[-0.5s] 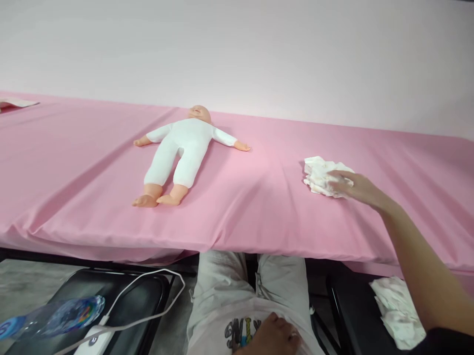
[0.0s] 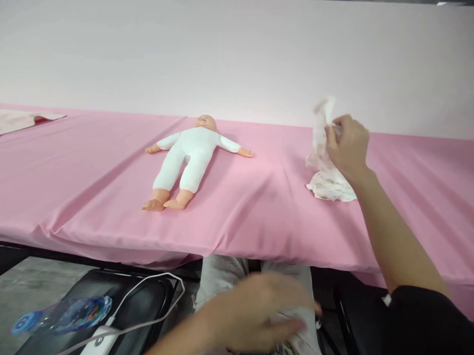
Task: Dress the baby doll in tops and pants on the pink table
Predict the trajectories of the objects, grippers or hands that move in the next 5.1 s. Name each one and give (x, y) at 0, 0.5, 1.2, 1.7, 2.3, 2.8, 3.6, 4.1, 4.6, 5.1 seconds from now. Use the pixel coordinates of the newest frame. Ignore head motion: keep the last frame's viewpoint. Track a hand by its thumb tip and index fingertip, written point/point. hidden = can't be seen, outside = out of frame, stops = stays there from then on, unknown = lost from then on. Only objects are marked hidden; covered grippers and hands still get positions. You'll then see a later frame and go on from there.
white printed baby top: (321, 138) (258, 164) (258, 162) (257, 134) (295, 142) (286, 151) (271, 133) (274, 152) (274, 150) (271, 158)
left hand: (304, 332)/(324, 321) (275, 61)/(288, 24) (254, 53)/(247, 92) (169, 45)/(198, 75) (215, 105)/(213, 113) (297, 98)/(298, 118) (265, 102)/(289, 86) (274, 104)/(282, 102) (248, 151)/(250, 138) (276, 123)/(284, 95)
right hand: (328, 130)/(326, 129) (272, 81)/(280, 81) (284, 118)/(293, 129) (354, 92)/(359, 109) (360, 85)/(381, 94) (283, 79)/(290, 100) (264, 150)/(263, 142) unknown

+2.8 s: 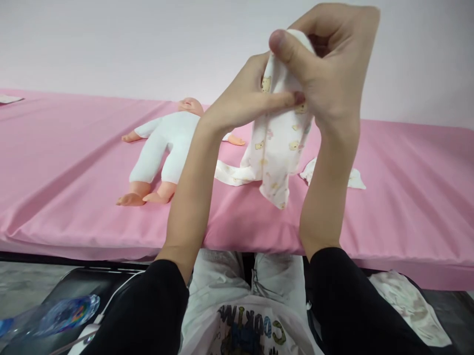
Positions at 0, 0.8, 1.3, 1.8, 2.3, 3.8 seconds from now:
white printed baby top: (278, 133) (260, 113) (263, 134) (264, 134) (260, 143) (260, 138)
left hand: (291, 60)/(292, 94) (252, 71)/(281, 48) (262, 69)/(272, 68) (234, 134)/(236, 120) (266, 100)/(275, 61) (274, 92)/(294, 87)
right hand: (271, 29)/(281, 63) (254, 134)/(251, 125) unknown

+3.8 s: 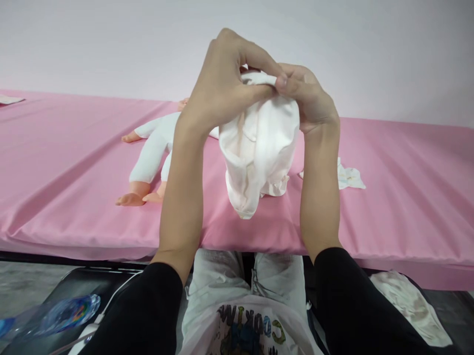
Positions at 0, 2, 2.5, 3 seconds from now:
white printed baby top: (259, 138) (251, 132) (250, 157) (250, 170)
left hand: (272, 92)/(293, 86) (212, 103)/(195, 97) unknown

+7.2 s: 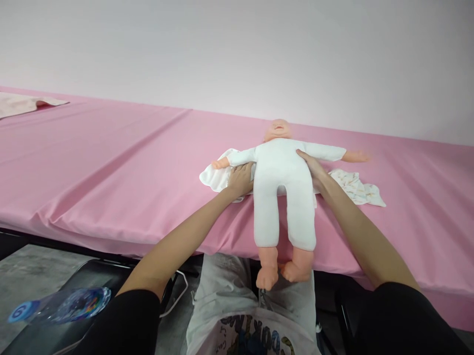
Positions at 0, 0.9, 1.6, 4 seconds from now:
baby doll with white body: (281, 170) (276, 170) (275, 162) (277, 181)
white printed baby top: (244, 182) (235, 182) (231, 180) hidden
left hand: (259, 177)/(255, 164) (255, 176)/(253, 165) (256, 177)/(252, 175) unknown
right hand: (295, 152)/(288, 156) (286, 156)/(280, 158) (238, 160)/(232, 156) (251, 155)/(254, 151)

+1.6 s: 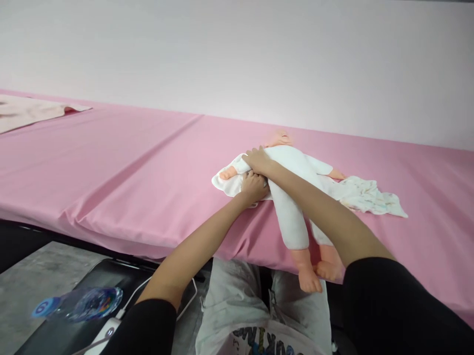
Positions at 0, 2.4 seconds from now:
baby doll with white body: (287, 168) (291, 187)
right hand: (250, 165)/(245, 161) (265, 160)/(267, 156)

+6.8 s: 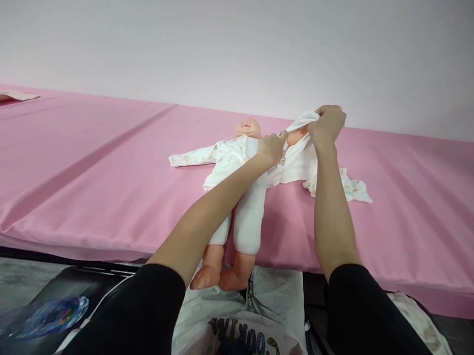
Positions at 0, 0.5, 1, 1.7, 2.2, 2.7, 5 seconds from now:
baby doll with white body: (250, 182) (250, 182) (249, 180) (246, 171) stops
white printed baby top: (281, 163) (271, 150) (247, 167) (246, 166) (246, 163) (237, 158) (211, 159)
right hand: (314, 127)/(309, 122) (272, 128)/(267, 126) (251, 152)/(244, 151) (241, 153)/(248, 148) (246, 149)/(235, 137) (255, 144)/(254, 139) unknown

